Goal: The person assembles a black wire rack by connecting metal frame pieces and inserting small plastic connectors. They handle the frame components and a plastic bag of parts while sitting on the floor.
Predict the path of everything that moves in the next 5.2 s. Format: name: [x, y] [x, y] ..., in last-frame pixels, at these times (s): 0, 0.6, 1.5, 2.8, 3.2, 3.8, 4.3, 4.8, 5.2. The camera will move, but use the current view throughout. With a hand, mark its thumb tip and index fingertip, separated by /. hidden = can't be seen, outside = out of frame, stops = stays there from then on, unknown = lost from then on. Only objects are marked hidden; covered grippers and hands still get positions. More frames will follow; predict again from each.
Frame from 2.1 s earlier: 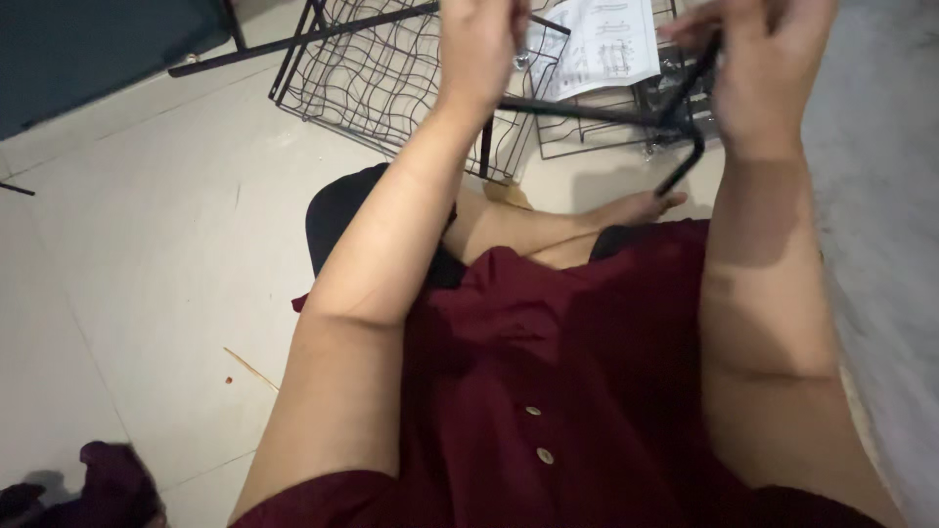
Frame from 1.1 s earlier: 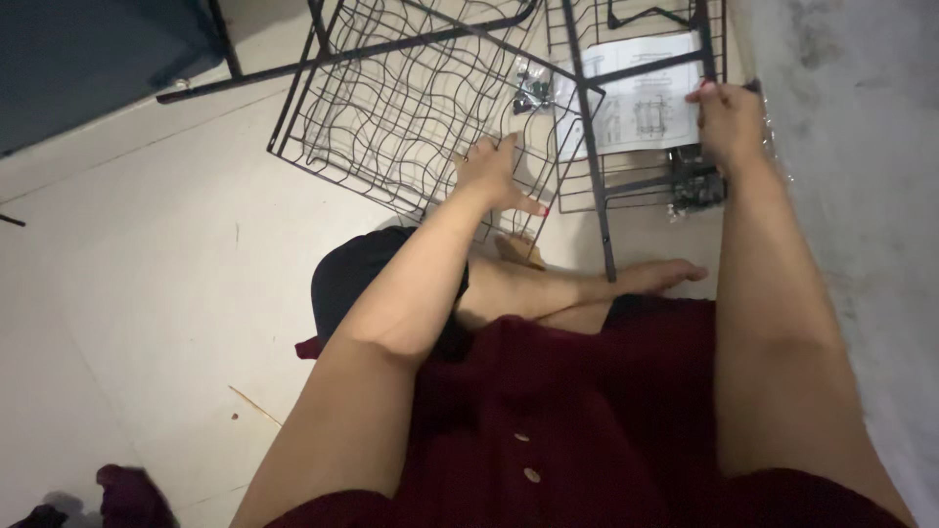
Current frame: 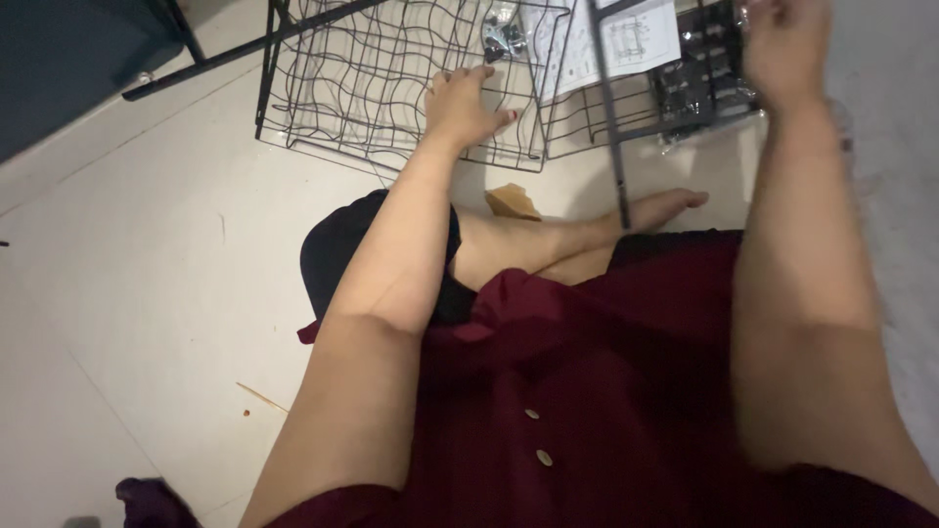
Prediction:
black metal side frame: [682, 51] [564, 27] [579, 67] [579, 67] [579, 67] [579, 67] [567, 67] [695, 97] [676, 60]
white instruction sheet: [609, 41] [602, 10] [716, 85] [929, 117] [876, 75] [727, 89] [711, 57] stops
left hand: [514, 118]/[489, 69] [516, 108]/[495, 66] [539, 86]/[532, 38] [620, 169]/[634, 143] [612, 149]/[631, 122] [475, 81]/[451, 41] [492, 119]/[497, 98] [460, 63]/[472, 58] [493, 61]/[506, 55]
right hand: [761, 3]/[748, 13] [647, 27]/[651, 25] [778, 116]/[786, 106] [847, 64]/[818, 72] [863, 74]/[803, 75] [788, 35]/[797, 5] [644, 44]/[625, 61] [841, 24]/[805, 30] [792, 34]/[737, 33]

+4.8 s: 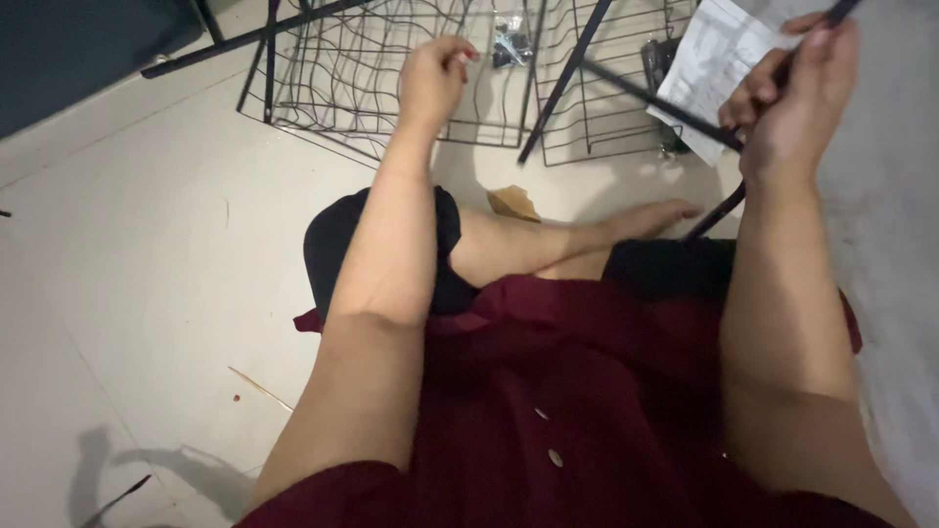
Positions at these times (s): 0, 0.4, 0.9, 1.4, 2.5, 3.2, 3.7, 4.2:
black metal side frame: [690, 81] [673, 48] outside outside [796, 129] [669, 167] [672, 188] [686, 180]
black wire dish basket: [396, 66] [425, 69] [414, 70] [443, 74] [652, 136] [630, 123] [622, 132] [640, 135]
left hand: [459, 57]/[471, 53] [491, 56]/[504, 50] [490, 72]/[502, 70] [517, 73]/[529, 67] [555, 130]/[565, 131] [534, 157]/[551, 140] [534, 104]/[550, 124] [533, 117]/[559, 111]
right hand: [833, 31]/[799, 37] [786, 41]/[732, 38] [684, 56]/[659, 62] [573, 43]/[571, 35] [556, 51]/[563, 70] [779, 117]/[803, 88] [792, 116]/[777, 92] [848, 117]/[806, 119]

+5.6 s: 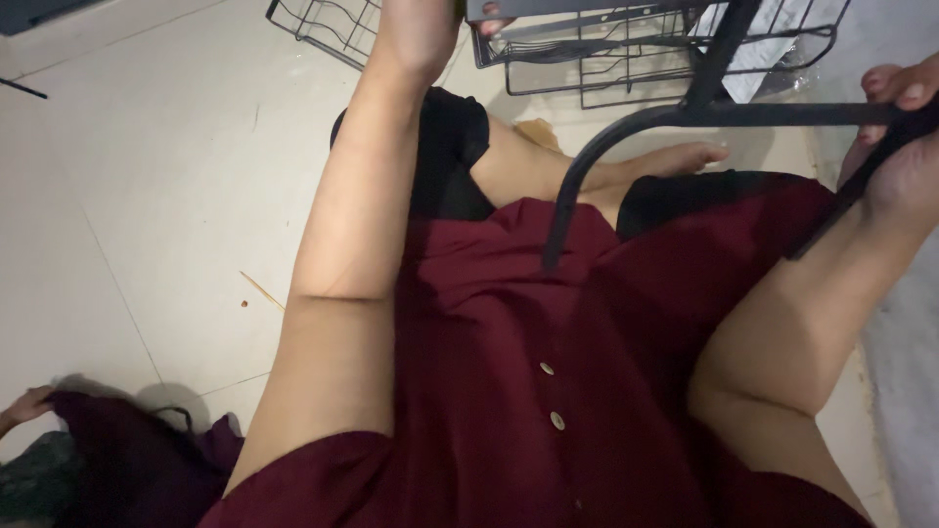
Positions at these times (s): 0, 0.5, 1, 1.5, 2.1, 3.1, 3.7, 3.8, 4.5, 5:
black metal side frame: [748, 111] [718, 43] [700, 19] [506, 91] [844, 78] [867, 87] [923, 86] outside [931, 70] [915, 74]
black wire dish basket: hidden [644, 43] [668, 62] [664, 55] [655, 72] [679, 56] [723, 54] [723, 60] [699, 63] [690, 65]
right hand: outside/[890, 112] outside/[888, 46] outside/[898, 10] unknown

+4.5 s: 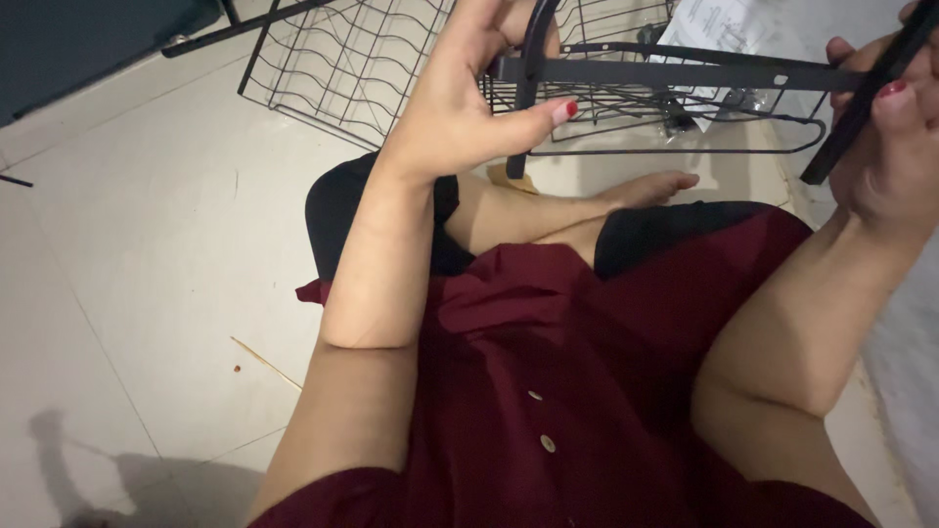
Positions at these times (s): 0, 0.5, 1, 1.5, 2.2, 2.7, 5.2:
black metal side frame: [866, 95] [851, 101] [840, 81] [699, 0] [693, 11] [823, 75] [899, 88]
black wire dish basket: [660, 100] [652, 103] [632, 103] [632, 101] [628, 103] [627, 97] [698, 52]
left hand: [572, 112]/outside [539, 98]/outside [522, 108]/[497, 7] [517, 115]/[496, 9] [517, 115]/[499, 14] [522, 99]/outside [537, 32]/[528, 37]
right hand: [889, 102]/[896, 47] [856, 103]/[887, 32] [824, 105]/[848, 48] [809, 115]/[834, 56] [797, 119]/[826, 62] [809, 107]/[838, 57] [890, 64]/outside

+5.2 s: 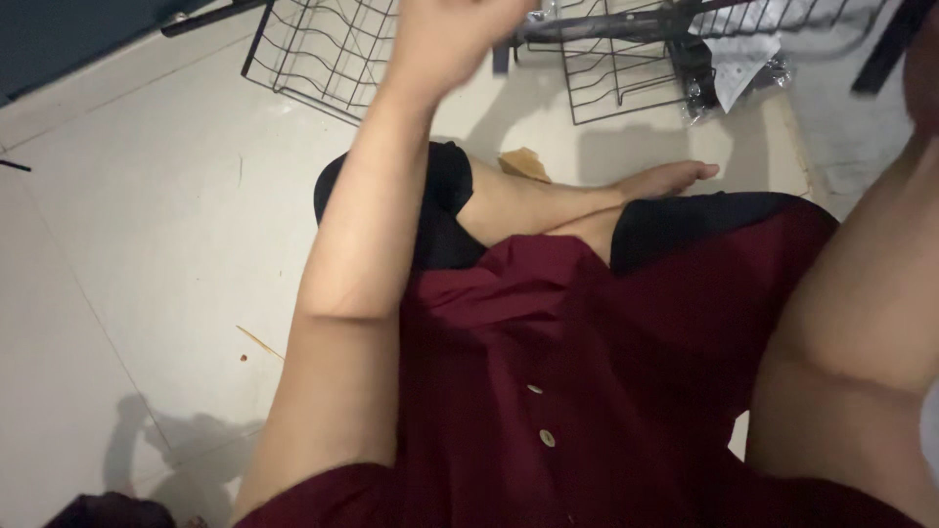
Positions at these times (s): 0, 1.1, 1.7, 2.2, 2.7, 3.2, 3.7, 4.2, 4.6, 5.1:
black metal side frame: [888, 51] [620, 43] outside outside outside outside [633, 14] outside stops
black wire dish basket: [690, 26] [612, 103] [579, 76] [604, 4] outside [615, 30] [592, 97] [593, 49] stops
small clear bag of screws and connectors: [538, 13] [538, 13] [538, 13] [538, 13] outside outside [742, 32] [688, 57] [657, 83] [648, 89]
left hand: [532, 11]/[525, 18] [501, 101]/[512, 75] [504, 17]/outside outside outside outside [524, 54]/[548, 31] [595, 58]/[598, 1] [648, 70]/[655, 60] [637, 83]/[650, 72]
right hand: [879, 31]/outside [712, 85]/[687, 61] outside outside outside outside [764, 41]/[780, 1] [702, 61]/[720, 28] [691, 66]/[713, 33] [672, 69]/[670, 62]

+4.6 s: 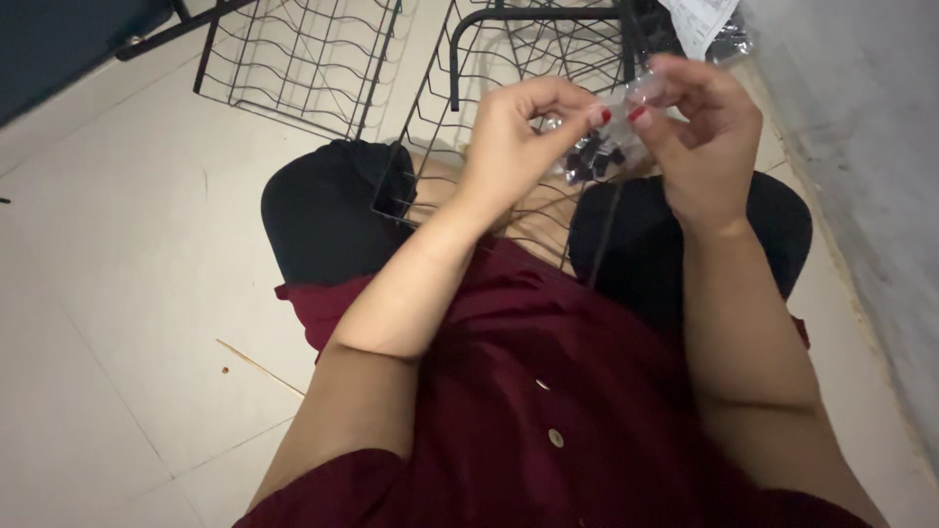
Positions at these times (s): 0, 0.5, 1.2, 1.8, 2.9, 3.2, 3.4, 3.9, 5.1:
small clear bag of screws and connectors: [599, 144] [594, 140] [582, 164] [570, 165] [631, 167] [643, 157] [654, 151] [632, 143] [595, 103]
left hand: [595, 116]/[601, 104] [586, 125]/[599, 113] [590, 127]/[594, 128] [578, 108]/[586, 114] [614, 131]/[632, 135] [612, 129]/[618, 139] [612, 129]/[613, 140] [570, 115]/[576, 133] [590, 143]/[590, 66]
right hand: [639, 112]/[660, 76] [620, 113]/[618, 105] [599, 143]/[615, 142] [582, 142]/[595, 142] [648, 74]/[634, 92] [672, 60]/[659, 82] [699, 48]/[680, 71] [822, 1]/[808, 7] [643, 107]/[649, 102]

